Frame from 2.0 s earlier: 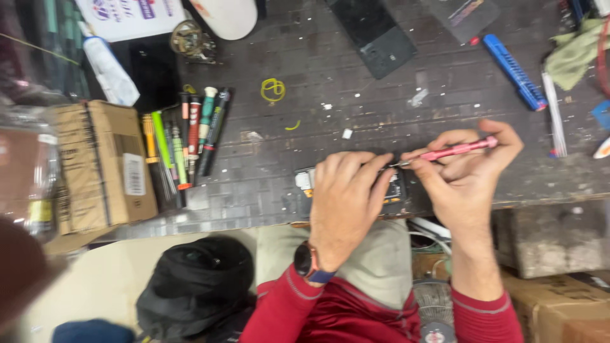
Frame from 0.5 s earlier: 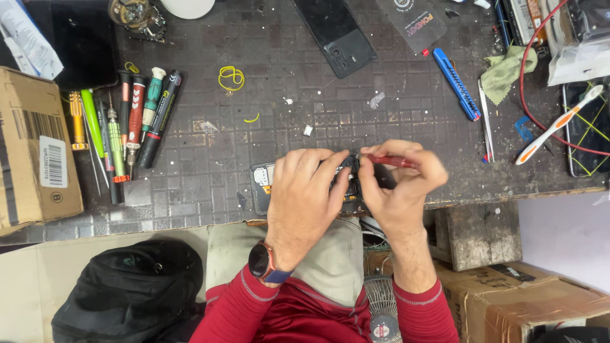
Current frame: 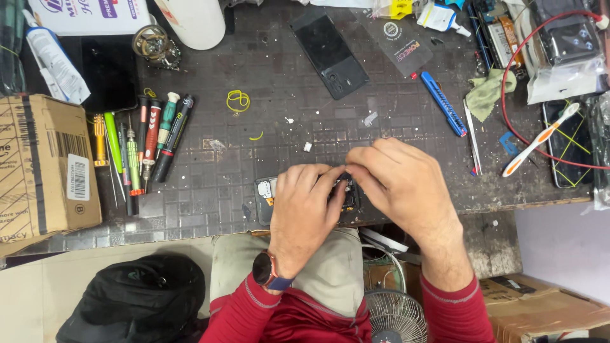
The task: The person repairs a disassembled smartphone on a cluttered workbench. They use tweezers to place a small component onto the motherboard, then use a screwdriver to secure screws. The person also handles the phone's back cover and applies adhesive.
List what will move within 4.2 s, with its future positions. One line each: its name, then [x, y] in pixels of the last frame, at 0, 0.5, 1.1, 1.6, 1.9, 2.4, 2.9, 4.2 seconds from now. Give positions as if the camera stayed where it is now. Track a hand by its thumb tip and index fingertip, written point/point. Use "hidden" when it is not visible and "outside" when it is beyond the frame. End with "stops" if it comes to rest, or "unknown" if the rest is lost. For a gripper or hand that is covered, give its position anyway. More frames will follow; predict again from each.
pink precision screwdriver: hidden hidden hidden [366, 168] [365, 167] [378, 149] [348, 112] [399, 185]
right hand: [351, 170]/[356, 158] [360, 167]/[389, 163] [362, 164]/[394, 159] [367, 174]/[385, 159] [359, 172]/[383, 161] [368, 155]/[391, 118] [328, 123]/[366, 84] [371, 191]/[434, 163]

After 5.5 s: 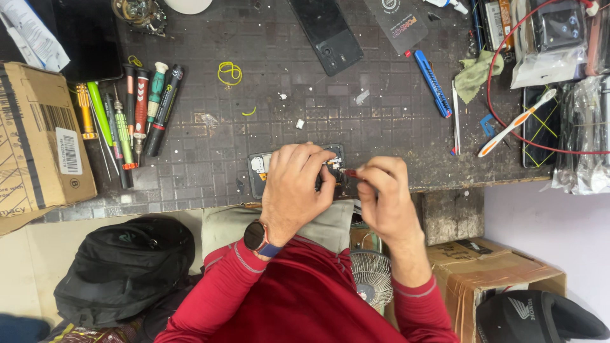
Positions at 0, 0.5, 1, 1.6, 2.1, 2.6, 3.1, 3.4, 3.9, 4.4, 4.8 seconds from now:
pink precision screwdriver: [353, 173] [354, 174] [354, 173] [350, 171] [356, 173] [348, 178] [354, 175] [355, 177] [347, 167] [382, 140] [331, 109]
left hand: [325, 169]/[330, 154] [324, 169]/[330, 154] [324, 170]/[330, 154] [324, 170]/[329, 154] [324, 170]/[330, 155] [324, 171]/[331, 156] [324, 172]/[329, 156] [323, 171]/[328, 155] [323, 172]/[329, 155] [322, 171]/[328, 155] [316, 174]/[317, 155]
right hand: [355, 178]/[365, 171] [358, 183]/[371, 171] [356, 180]/[384, 172] [354, 181]/[372, 170] [358, 185]/[379, 172] [357, 197]/[365, 179] [361, 185]/[379, 177] [354, 185]/[378, 179] [351, 176]/[361, 165] [369, 142]/[399, 126] [324, 111]/[343, 98]

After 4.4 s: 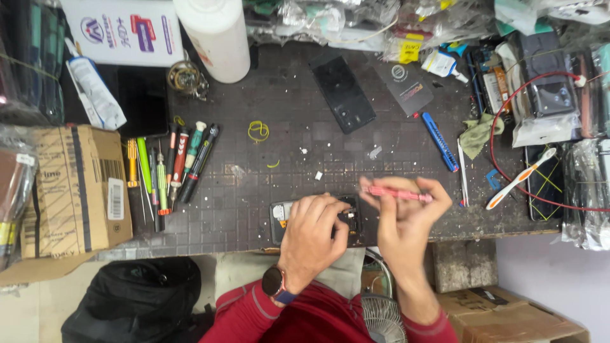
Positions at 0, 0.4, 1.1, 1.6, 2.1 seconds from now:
pink precision screwdriver: [396, 193] [347, 163] [391, 175] [398, 225] [395, 225]
left hand: [338, 220]/[344, 206] [332, 223]/[333, 205] [322, 225]/[329, 212] [314, 224]/[326, 221] [317, 225]/[329, 222]
right hand: [383, 195]/[411, 182] [341, 164]/[359, 154] [380, 173]/[415, 161] [378, 225]/[426, 206] [375, 226]/[425, 204]

